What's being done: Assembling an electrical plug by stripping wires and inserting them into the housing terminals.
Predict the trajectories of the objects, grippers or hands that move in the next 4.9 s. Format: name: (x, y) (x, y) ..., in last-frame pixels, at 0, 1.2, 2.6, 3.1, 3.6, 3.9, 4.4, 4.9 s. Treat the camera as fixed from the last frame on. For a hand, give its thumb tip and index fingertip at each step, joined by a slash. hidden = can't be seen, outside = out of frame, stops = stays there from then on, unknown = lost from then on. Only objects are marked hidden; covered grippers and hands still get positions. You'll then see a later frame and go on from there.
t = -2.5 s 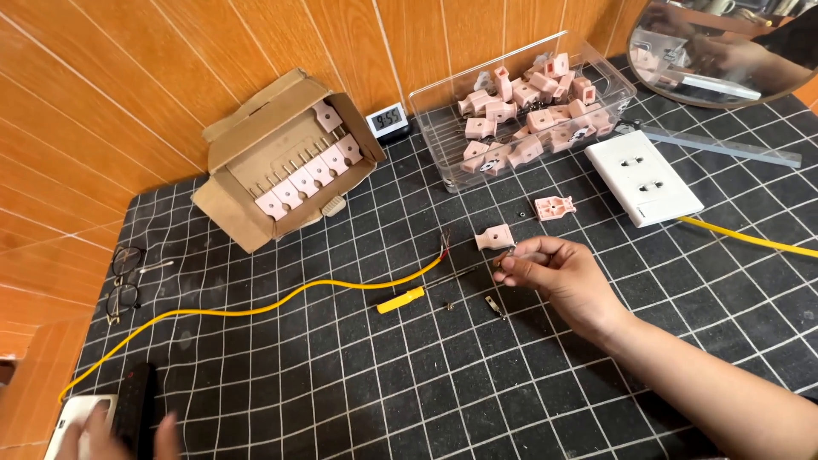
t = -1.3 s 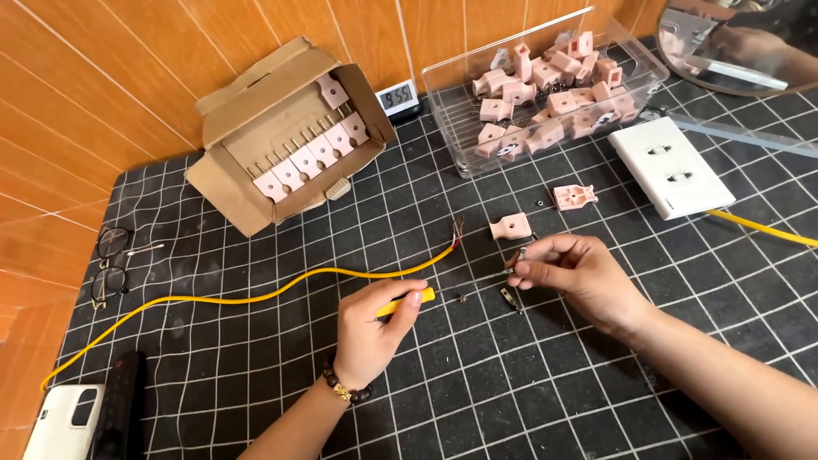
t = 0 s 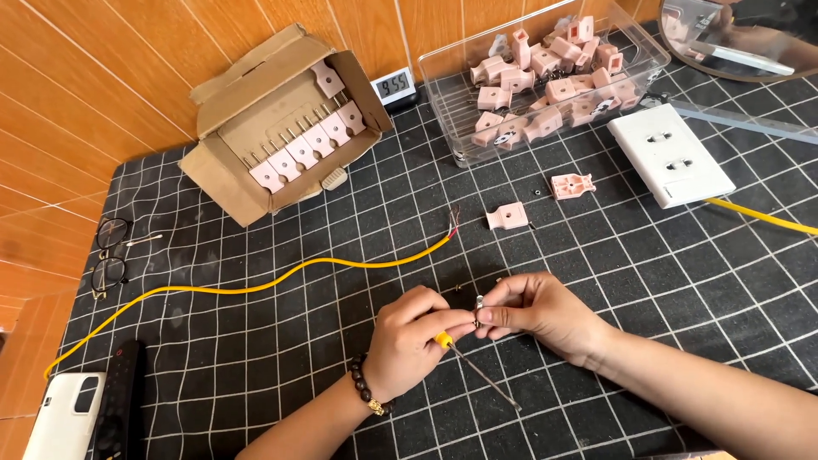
yellow-handled screwdriver: (446, 341) (417, 273) (420, 285) (424, 279) (421, 277) (427, 278) stops
small metal plug prong: (478, 309) (519, 237) (508, 254) (508, 252) (508, 249) (515, 238) (511, 241) (501, 255)
left hand: (469, 320)/(471, 317) (410, 284)/(417, 264) (408, 281)/(422, 282) (412, 290)/(431, 290) (415, 281)/(425, 271) (425, 285)/(429, 272) (425, 278)/(424, 263) (430, 294)/(455, 278)
right hand: (482, 319)/(478, 313) (528, 245)/(522, 232) (514, 263)/(505, 254) (514, 261)/(506, 253) (511, 258)/(503, 254) (512, 244)/(510, 238) (509, 247)/(507, 241) (507, 261)/(495, 256)

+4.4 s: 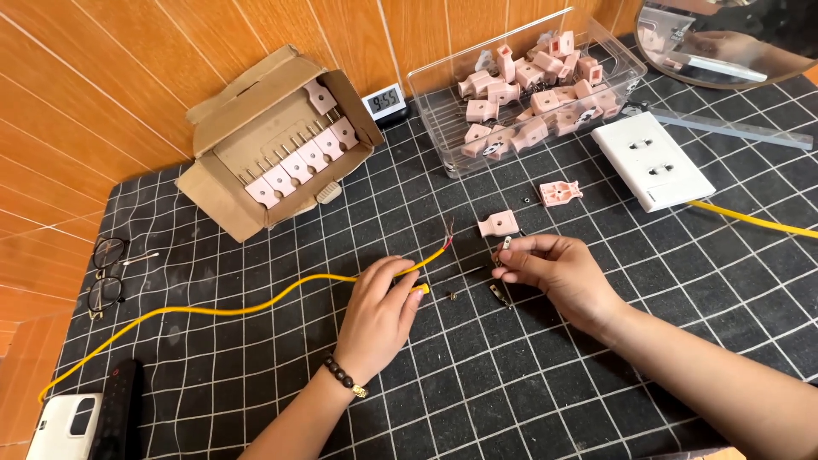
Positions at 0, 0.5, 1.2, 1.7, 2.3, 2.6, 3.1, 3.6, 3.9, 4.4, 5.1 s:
yellow-handled screwdriver: (423, 289) (423, 289) (423, 289) (423, 289) (423, 289) (423, 289) (423, 289) (412, 273) (402, 300) (402, 303) (414, 297)
yellow cable with stripped ends: (268, 304) (276, 309) (281, 308) (279, 302) (275, 291) (282, 309) (288, 337) stops
small metal plug prong: (502, 250) (492, 265) (493, 267) (491, 277) (494, 289) (496, 274) (498, 270) (491, 273) (490, 274) (488, 278) (492, 270)
left hand: (419, 290)/(418, 274) (424, 304)/(448, 288) (423, 307)/(453, 302) (421, 302)/(449, 299) (405, 295)/(442, 292) (420, 307)/(451, 302) (428, 326)/(439, 309) (385, 283)/(404, 272) (392, 300)/(398, 293) (392, 296)/(399, 295) (400, 305)/(409, 286)
right hand: (500, 256)/(498, 250) (498, 270)/(487, 265) (500, 270)/(489, 267) (499, 281)/(491, 273) (495, 299)/(485, 292) (500, 280)/(488, 274) (502, 272)/(492, 271) (492, 274)/(484, 275) (492, 278)/(483, 279) (491, 284)/(483, 281) (495, 273)/(489, 272)

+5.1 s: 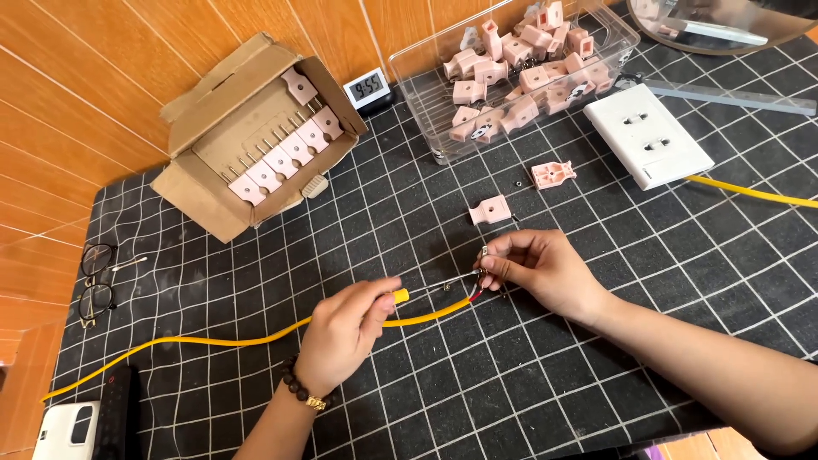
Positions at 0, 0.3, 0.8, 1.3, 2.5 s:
yellow-handled screwdriver: (401, 295) (402, 297) (401, 297) (399, 285) (418, 362)
yellow cable with stripped ends: (275, 336) (275, 336) (276, 337) (273, 339) (260, 324)
small metal plug prong: (483, 261) (483, 262) (483, 264) (481, 259) (446, 248)
left hand: (387, 305)/(396, 284) (391, 304)/(396, 274) (391, 306)/(397, 272) (393, 290)/(401, 274) (448, 328)/(451, 312)
right hand: (485, 265)/(479, 264) (487, 266)/(481, 265) (484, 271)/(482, 268) (484, 263)/(477, 262) (498, 283)/(498, 275)

